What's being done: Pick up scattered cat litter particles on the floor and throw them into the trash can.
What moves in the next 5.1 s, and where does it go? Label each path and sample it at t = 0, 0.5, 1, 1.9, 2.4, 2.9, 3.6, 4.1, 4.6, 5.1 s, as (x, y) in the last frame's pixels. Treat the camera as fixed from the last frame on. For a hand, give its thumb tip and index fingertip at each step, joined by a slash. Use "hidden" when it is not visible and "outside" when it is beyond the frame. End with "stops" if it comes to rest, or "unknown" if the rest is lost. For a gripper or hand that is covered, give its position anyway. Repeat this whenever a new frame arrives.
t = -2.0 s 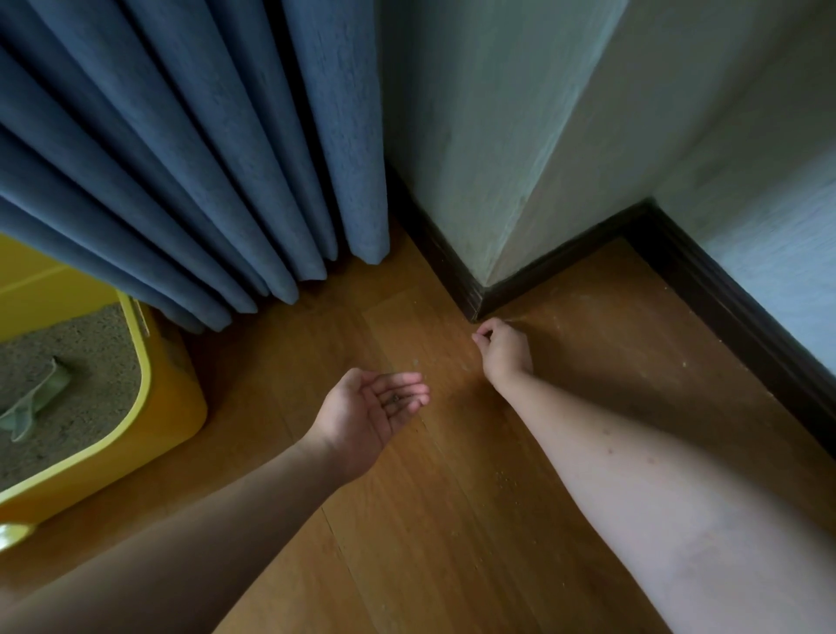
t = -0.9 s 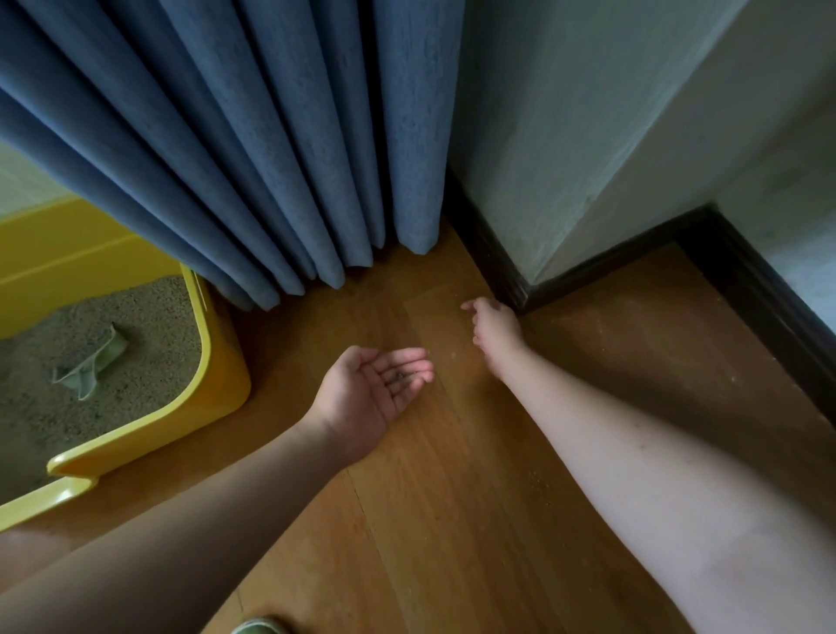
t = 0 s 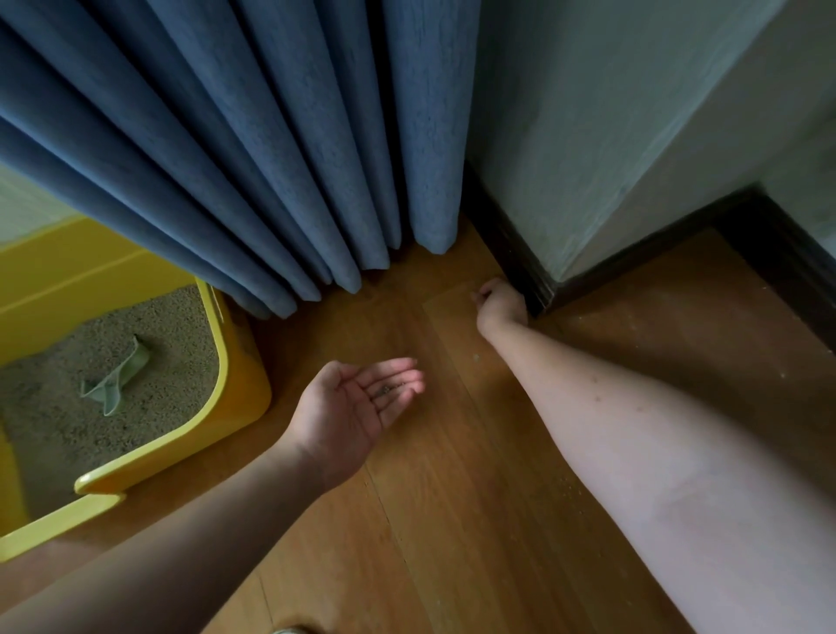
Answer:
small clump of grey cat litter particles: (384, 390) (429, 393) (495, 414) (509, 407) (480, 419) (488, 398) (446, 338) (434, 284) hidden hidden
left hand: (363, 368)/(417, 365) (409, 369)/(463, 372) (477, 394)/(524, 402) (493, 383)/(546, 398) (463, 394)/(518, 406) (471, 375)/(526, 386) (419, 318)/(473, 304) (373, 263)/(486, 203) unknown
right hand: (479, 290)/(482, 293) (476, 332)/(483, 343) (571, 368)/(570, 374) (581, 317)/(586, 310) (588, 308)/(588, 308) (560, 349)/(566, 359) (545, 292)/(518, 292) (661, 266)/(553, 217) unknown

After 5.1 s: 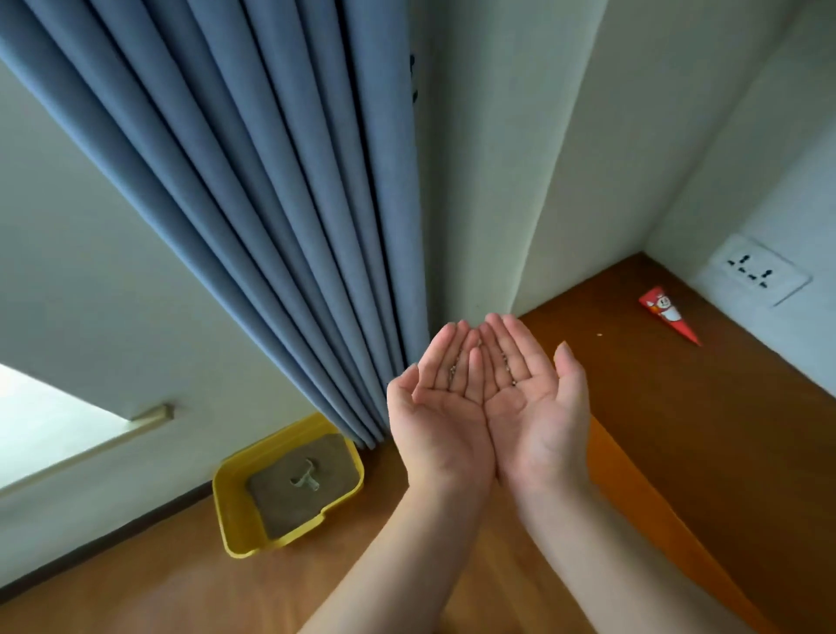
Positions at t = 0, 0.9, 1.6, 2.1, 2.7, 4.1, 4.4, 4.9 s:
small clump of grey cat litter particles: (453, 370) outside hidden hidden hidden hidden hidden hidden
few grey cat litter particles: (511, 375) outside hidden hidden hidden hidden hidden hidden
left hand: (429, 367)/(466, 335) outside unknown
right hand: (557, 351)/(500, 323) outside unknown

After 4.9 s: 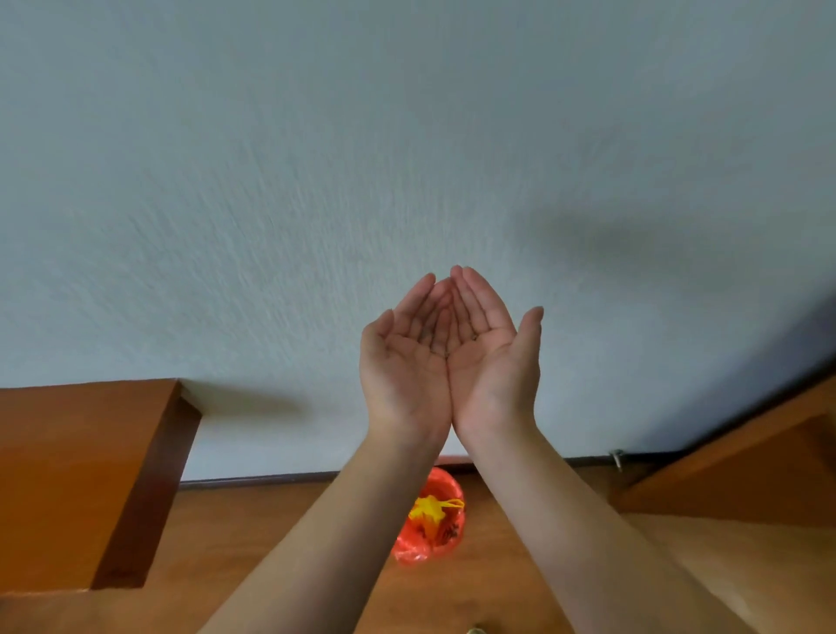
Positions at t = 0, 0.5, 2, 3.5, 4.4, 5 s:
small clump of grey cat litter particles: (432, 332) (429, 379) (420, 498) hidden hidden hidden
few grey cat litter particles: (474, 337) (459, 381) (435, 498) hidden hidden hidden
left hand: (397, 313)/(440, 285) (406, 365)/(432, 343) (406, 492)/(423, 482) (420, 502)/(414, 480) stops
right hand: (528, 306)/(455, 278) (496, 358)/(446, 338) (450, 482)/(425, 476) (430, 496)/(435, 482) (431, 504)/(440, 481) (430, 502)/(433, 481)

